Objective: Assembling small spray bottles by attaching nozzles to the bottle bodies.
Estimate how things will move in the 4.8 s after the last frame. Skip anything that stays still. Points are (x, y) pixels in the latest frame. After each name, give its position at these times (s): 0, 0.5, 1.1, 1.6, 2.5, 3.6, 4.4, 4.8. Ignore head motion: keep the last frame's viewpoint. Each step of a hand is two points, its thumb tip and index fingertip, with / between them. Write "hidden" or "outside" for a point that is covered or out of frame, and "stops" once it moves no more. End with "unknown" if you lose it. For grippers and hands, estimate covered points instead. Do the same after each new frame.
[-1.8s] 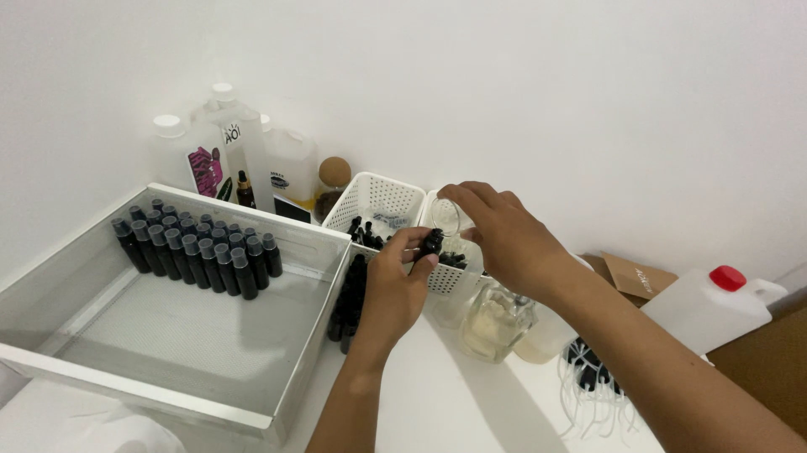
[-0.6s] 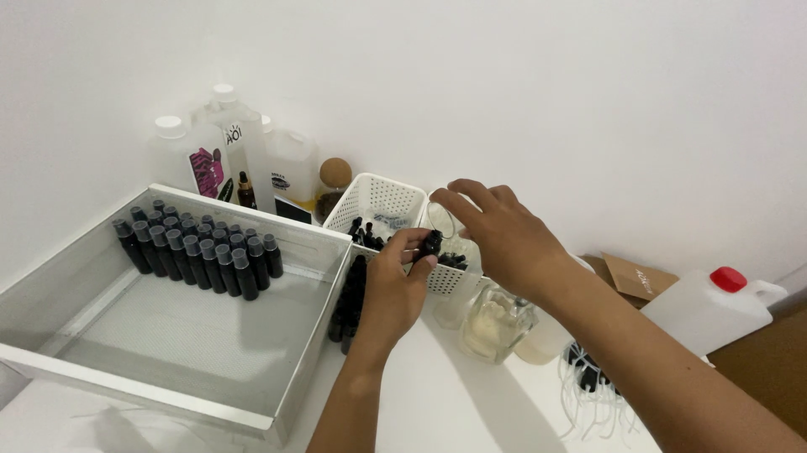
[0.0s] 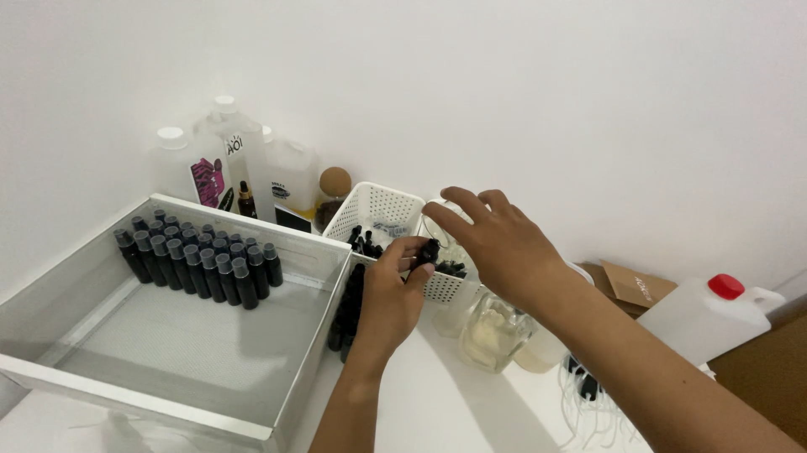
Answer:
small black spray bottle body: (424, 257) (427, 259) (421, 256) (415, 252) (412, 246) (424, 256) (416, 254) (404, 252)
small clear glass beaker: (440, 226) (447, 218) (534, 398) (553, 439) (553, 439) hidden hidden hidden
black spray nozzle with dip tube: hidden hidden hidden hidden (674, 399) (541, 261) (456, 229) (436, 223)
left hand: (428, 264)/(429, 240) (433, 266)/(433, 242) (422, 257)/(416, 231) (415, 252)/(407, 228) (415, 253)/(408, 227) (432, 263)/(431, 239) (430, 250)/(430, 229) (417, 251)/(411, 233)
right hand: (498, 245)/(431, 211) (480, 237)/(425, 217) (514, 415)/(531, 380) outside/(558, 406) (666, 407)/(681, 393) (549, 272)/(530, 260) (452, 243)/(441, 222) (425, 234)/(426, 235)

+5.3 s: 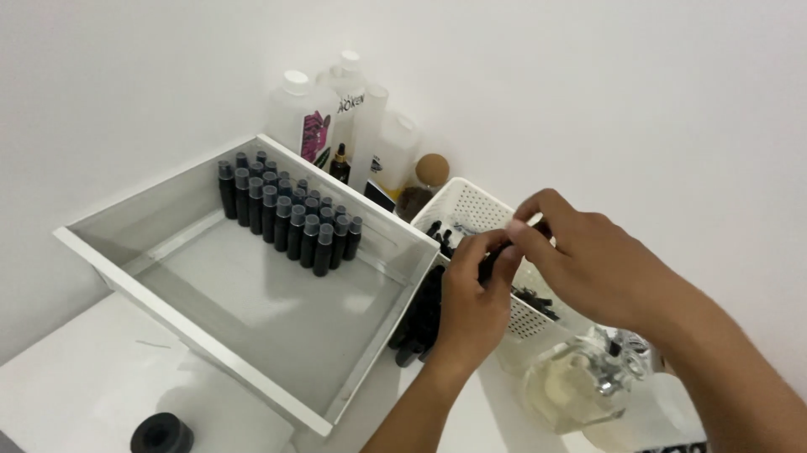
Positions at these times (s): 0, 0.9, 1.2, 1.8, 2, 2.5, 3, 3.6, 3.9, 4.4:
small black spray bottle body: (490, 263) (499, 267) (546, 305) (551, 278) (559, 315) (557, 278) (599, 304) (660, 311) (672, 319) (672, 318)
black spray nozzle with dip tube: (536, 232) (542, 230) (571, 238) (593, 227) (597, 236) (613, 260) (597, 242) (684, 252) (700, 260) (701, 261)
left hand: (512, 247)/(516, 236) (523, 253)/(529, 240) (545, 267)/(574, 277) (565, 278)/(574, 243) (575, 286)/(585, 314) (556, 291)/(559, 267) (629, 316)/(620, 252) (486, 254)/(487, 244) (458, 243)/(457, 238) (449, 245)/(445, 237)
right hand: (521, 232)/(521, 238) (531, 235)/(541, 225) (561, 258)/(516, 240) (566, 243)/(543, 236) (594, 254)/(523, 248) (598, 279)/(546, 273) (609, 343)/(575, 293) (662, 338)/(638, 318) (684, 348)/(651, 314) (679, 346)/(645, 309)

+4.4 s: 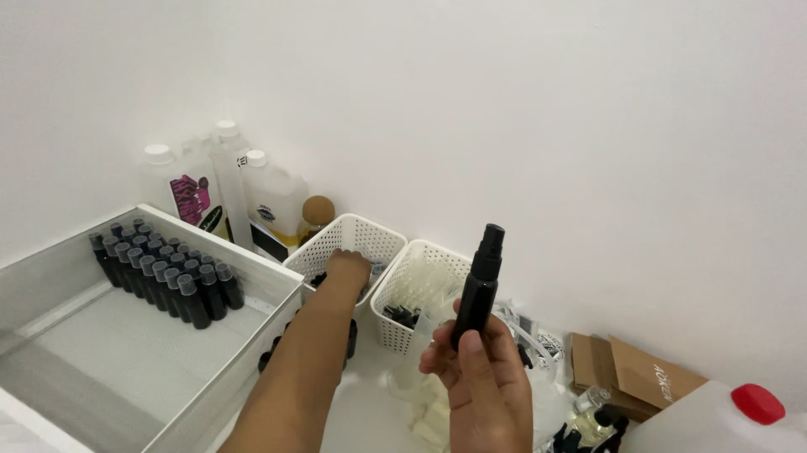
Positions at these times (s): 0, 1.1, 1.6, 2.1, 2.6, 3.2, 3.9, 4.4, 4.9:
small black spray bottle body: (474, 311) (480, 302) (450, 297) (368, 312) (381, 298) (330, 313) (238, 281) (253, 302) (244, 296)
black spray nozzle with dip tube: (488, 252) (498, 246) (463, 241) (361, 257) (375, 253) (351, 263) hidden hidden hidden
small clear plastic cap: hidden hidden (354, 206) (330, 223) (356, 230) (343, 252) (247, 232) (243, 249) (240, 264)
left hand: (360, 282)/(359, 276) (355, 278)/(361, 271) (362, 223)/(362, 201) (338, 188)/(373, 193) (373, 229)/(378, 219) (356, 230)/(369, 243) (258, 232)/(266, 243) (260, 290)/(269, 281) (252, 279)/(258, 264)
right hand: (473, 336)/(459, 307) (480, 327)/(467, 300) (451, 321)/(441, 298) (370, 331)/(369, 312) (389, 320)/(379, 306) (371, 328)/(390, 303) (432, 333)/(425, 304) (436, 339)/(430, 310) (443, 341)/(433, 311)

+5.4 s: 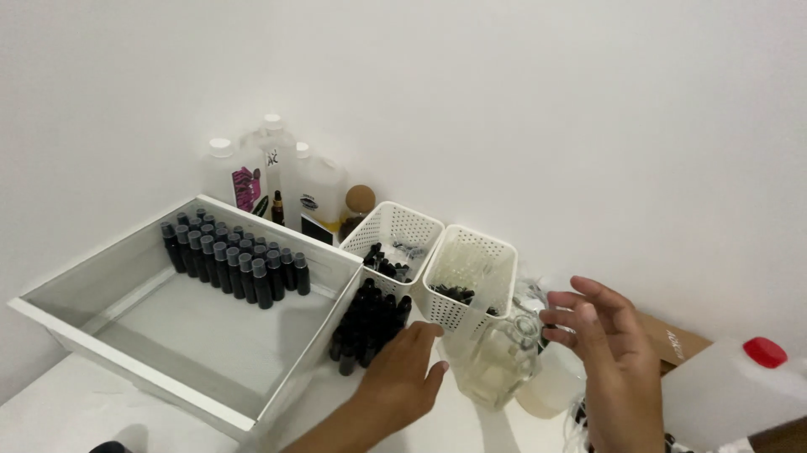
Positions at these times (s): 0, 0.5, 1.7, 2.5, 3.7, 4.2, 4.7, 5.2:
glass bottle of pale yellow liquid: (499, 361) (499, 361) (509, 373) (524, 372) (536, 362) stops
clear plastic graduated cylinder: (472, 322) (472, 322) (457, 339) stops
left hand: (441, 359)/(438, 331) (452, 361)/(452, 342) (432, 383)/(437, 356) (436, 384)/(438, 357) (437, 384)/(439, 360) (437, 385)/(439, 358) (432, 385)/(438, 356) (428, 387)/(438, 358)
right hand: (587, 306)/(576, 283) (591, 365)/(589, 340) (490, 384)/(545, 337) (506, 385)/(511, 316) (518, 378)/(496, 306) stops

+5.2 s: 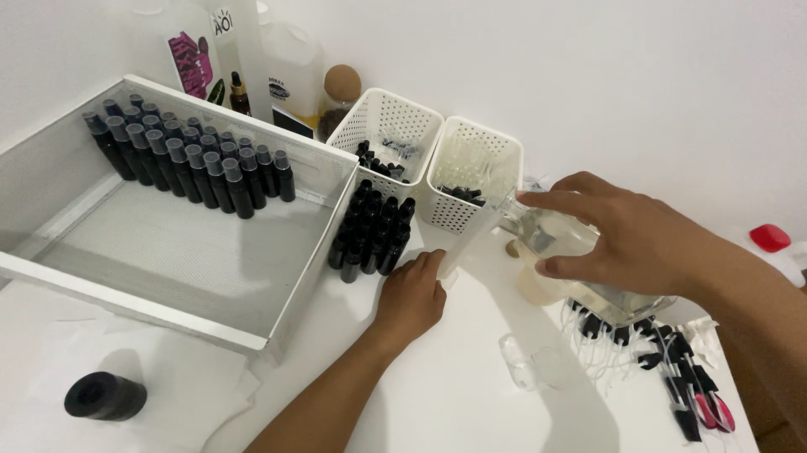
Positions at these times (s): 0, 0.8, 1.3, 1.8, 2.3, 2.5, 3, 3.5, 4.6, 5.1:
small clear glass beaker: (550, 366) (550, 366) (550, 366) (550, 366) (550, 366) (550, 366) (550, 366) (550, 366) (539, 332) (528, 333)
glass bottle of pale yellow liquid: (583, 257) (583, 257) (582, 255) (584, 256) (582, 256) (581, 256) (538, 266) (500, 258) stops
clear plastic graduated cylinder: (473, 237) (473, 238) (472, 237) (472, 237) (472, 236) (472, 237) (466, 242) (465, 239) (491, 232) (491, 232)
left hand: (432, 285)/(441, 257) (434, 285)/(442, 257) (433, 285)/(442, 257) (434, 285)/(442, 255) (434, 284)/(442, 256) (434, 285)/(442, 256) (434, 284)/(441, 256) (435, 281)/(438, 254) (506, 311)/(522, 284) (477, 313)/(470, 270)
right hand: (546, 270)/(521, 198) (546, 269)/(522, 197) (547, 271)/(521, 197) (548, 271)/(521, 196) (547, 270)/(522, 194) (546, 271)/(521, 195) (516, 285)/(530, 207) (493, 277)/(532, 225) (546, 351)/(550, 297) (524, 343)/(523, 292)

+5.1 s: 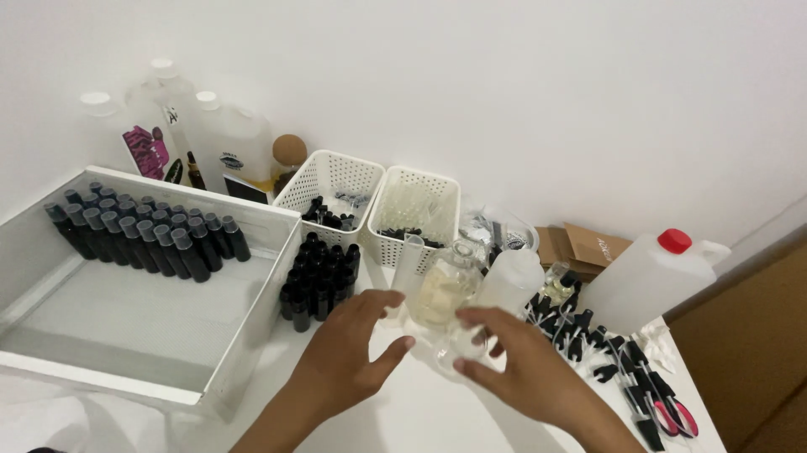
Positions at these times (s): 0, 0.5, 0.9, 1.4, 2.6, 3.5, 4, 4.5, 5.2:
small clear glass beaker: (462, 357) (497, 407) stops
translucent plastic squeeze wash bottle: (507, 287) (507, 287) (505, 285) (517, 323) (527, 318) (544, 313) (541, 314) (537, 311) (528, 311)
left hand: (409, 343)/(402, 303) (395, 325)/(385, 301) (396, 327)/(385, 314) stops
right hand: (458, 368)/(456, 319) (515, 351)/(532, 306) (490, 297)/(527, 275) (516, 338)/(541, 283) (529, 329)/(556, 275) (545, 323)/(577, 271) (542, 323)/(571, 270) (540, 322)/(569, 269) (532, 321)/(560, 268)

